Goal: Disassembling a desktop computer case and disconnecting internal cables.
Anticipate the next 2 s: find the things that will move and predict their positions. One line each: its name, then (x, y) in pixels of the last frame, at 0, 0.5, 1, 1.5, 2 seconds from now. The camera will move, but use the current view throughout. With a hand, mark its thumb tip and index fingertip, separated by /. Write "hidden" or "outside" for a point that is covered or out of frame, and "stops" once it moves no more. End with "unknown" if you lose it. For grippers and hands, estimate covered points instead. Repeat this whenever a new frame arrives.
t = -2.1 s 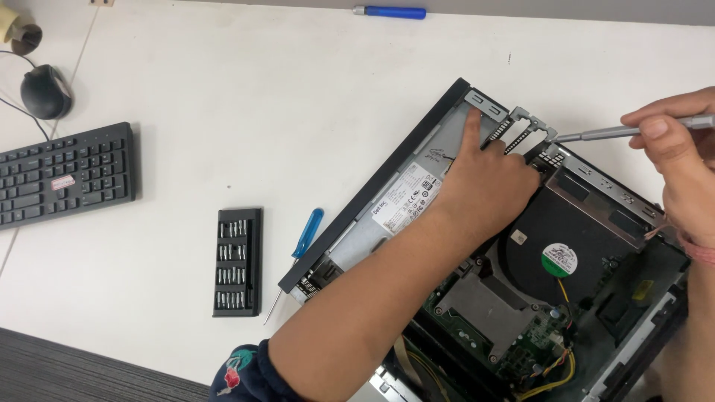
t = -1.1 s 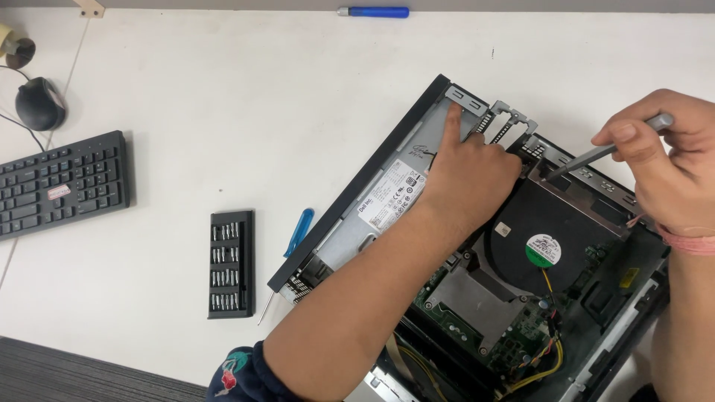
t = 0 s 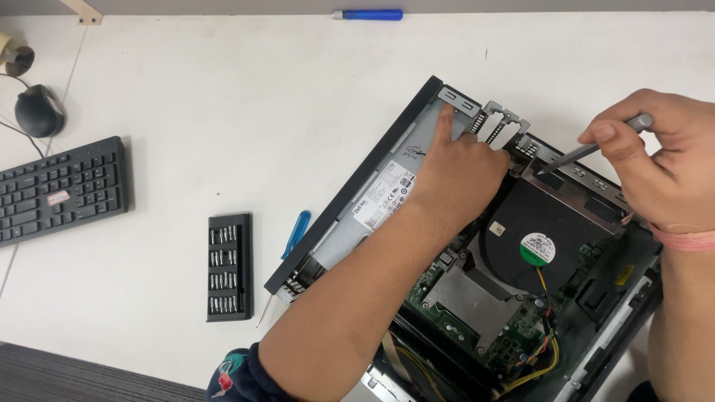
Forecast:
grey precision screwdriver: (592, 147) (594, 154) (601, 155) (618, 145) (644, 178)
left hand: (481, 171)/(479, 179) (478, 171)/(482, 171) (468, 175)/(490, 168) (474, 197)/(537, 149) (446, 335)/(436, 288)
right hand: (599, 117)/(597, 134) (590, 117)/(592, 134) (595, 115)/(597, 138) (612, 110)/(609, 130) (614, 169)/(638, 164)

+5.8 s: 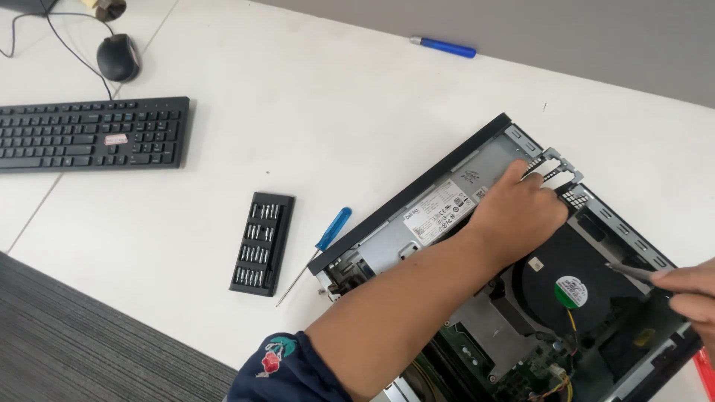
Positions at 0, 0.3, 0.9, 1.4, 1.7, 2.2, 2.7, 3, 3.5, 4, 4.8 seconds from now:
grey precision screwdriver: (659, 279) (678, 278) (686, 291) (704, 309) outside (680, 306) (634, 333) (572, 383) (577, 359) (585, 400) (575, 382)
bundle of black and grey ribbon cables: hidden hidden hidden hidden hidden hidden hidden (473, 243) (491, 212) stops
left hand: (542, 215)/(538, 222) (540, 211)/(535, 216) (532, 213)/(527, 218) (526, 212)/(527, 217) (524, 217)/(525, 221) (524, 213)/(518, 219) (527, 220)/(534, 207) (538, 257)/(546, 233) (462, 363)/(474, 349) (441, 350)/(442, 331) outside/(442, 336)
right hand: (668, 301)/(656, 290) (684, 302)/(672, 288) (686, 321)/(666, 316) (681, 314)/(673, 298) (681, 329)/(693, 294) (653, 310)/(663, 289) (607, 345)/(608, 315) outside/(549, 372) (568, 389)/(550, 347) outside/(558, 382) (561, 400)/(550, 367)

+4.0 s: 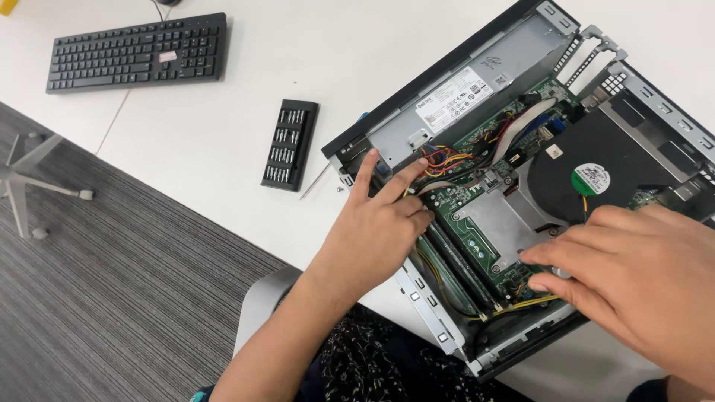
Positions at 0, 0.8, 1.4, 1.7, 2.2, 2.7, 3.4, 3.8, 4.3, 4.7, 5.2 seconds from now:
grey precision screwdriver: (555, 270) (558, 265) (502, 212) (483, 186) (480, 178) (538, 171) (663, 82) hidden hidden hidden (669, 267)
open desktop computer case: (527, 184) (527, 184) (527, 184) (527, 184) (527, 184) (527, 184) (527, 184) (527, 184) (436, 165) (430, 167) (450, 181)
left hand: (417, 227)/(423, 215) (440, 276)/(423, 220) (438, 272)/(419, 215) (439, 273)/(416, 225) (453, 256)/(417, 192) (442, 252)/(424, 204) (415, 259)/(412, 214) (317, 257)/(285, 206) (332, 238)/(283, 183) (310, 187)/(286, 109) (311, 138)/(304, 86)
right hand: (540, 285)/(533, 258) (539, 280)/(536, 255) (500, 236)/(478, 202) (484, 204)/(466, 176) (476, 196)/(467, 164) (527, 192)/(503, 157) (682, 117)/(653, 82) unknown

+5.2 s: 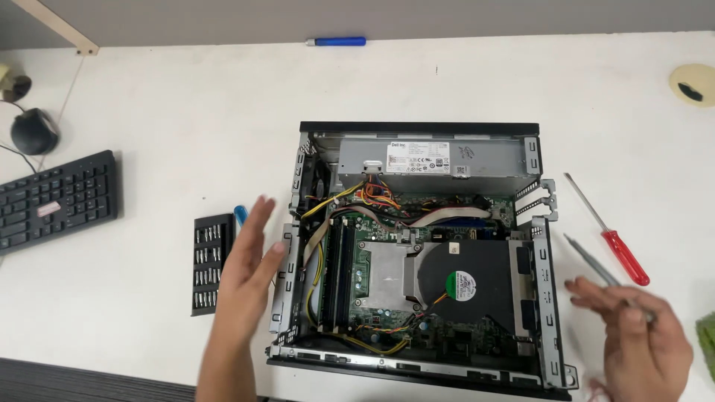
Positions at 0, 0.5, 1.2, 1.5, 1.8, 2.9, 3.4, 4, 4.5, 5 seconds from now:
grey precision screwdriver: (606, 276) (522, 107) (674, 258) (621, 354) (608, 344) hidden hidden hidden hidden hidden
open desktop computer case: (419, 257) (433, 270) (481, 256) (451, 252) (467, 272) (454, 253) (452, 254) (432, 253) (425, 254) (416, 251)
bundle of black and grey ribbon cables: (447, 213) (447, 213) (447, 213) (447, 213) (447, 213) (447, 213) (462, 270) (454, 257) (441, 247) (441, 249)
right hand: (632, 307)/(610, 298) (520, 117)/(517, 117) (651, 265)/(673, 258) (592, 380)/(608, 363) (595, 394)/(598, 371) unknown

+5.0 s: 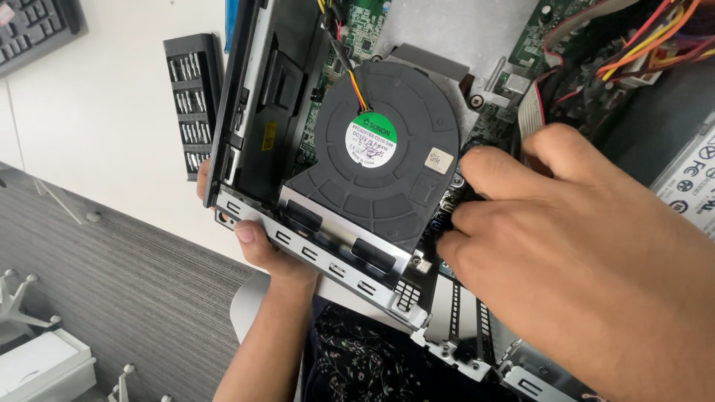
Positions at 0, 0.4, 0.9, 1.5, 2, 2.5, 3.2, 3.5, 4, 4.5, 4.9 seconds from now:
open desktop computer case: (480, 123) (469, 120) (462, 118) (454, 125) (453, 124) (453, 127) (451, 133) (456, 137) (437, 151) (426, 154) (431, 151)
bundle of black and grey ribbon cables: (534, 114) (535, 115) (539, 92) (496, 102) (491, 109) (484, 130) (488, 137) (498, 142) (491, 150) (481, 159) (469, 152)
left hand: (243, 228)/(235, 164) (220, 220)/(259, 177) (209, 222)/(243, 174) (200, 232)/(240, 185) (203, 228)/(232, 184) (200, 232)/(241, 186) (209, 232)/(240, 181) (212, 234)/(238, 177) (212, 233)/(218, 170) (207, 224)/(206, 159) (217, 225)/(208, 162)
right hand: (493, 268)/(500, 267) (476, 250)/(465, 240) (469, 242)/(452, 214) (464, 246)/(475, 243) (462, 258)/(470, 248) (452, 270)/(475, 253) (461, 285)/(480, 266) (458, 285)/(481, 276) (485, 303)/(507, 287) (462, 300)/(472, 303) (461, 269)/(419, 247)

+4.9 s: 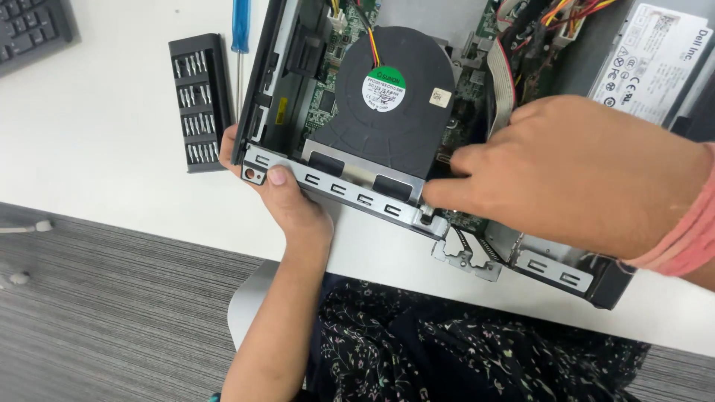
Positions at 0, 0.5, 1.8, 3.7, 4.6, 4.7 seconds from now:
open desktop computer case: (475, 89) (480, 85) (496, 88) (478, 109) (496, 38) (506, 19)
bundle of black and grey ribbon cables: (505, 92) (545, 81) (513, 72) outside outside outside
left hand: (275, 170)/(242, 124) (280, 171)/(247, 126) (294, 166)/(267, 126) (282, 188)/(261, 156) (267, 152)/(277, 119) (329, 188)/(296, 139)
right hand: (512, 195)/(463, 186) (531, 234)/(490, 204) (494, 187)/(504, 184) (548, 115)/(575, 89) (516, 83)/(547, 54) (514, 86)/(549, 51)

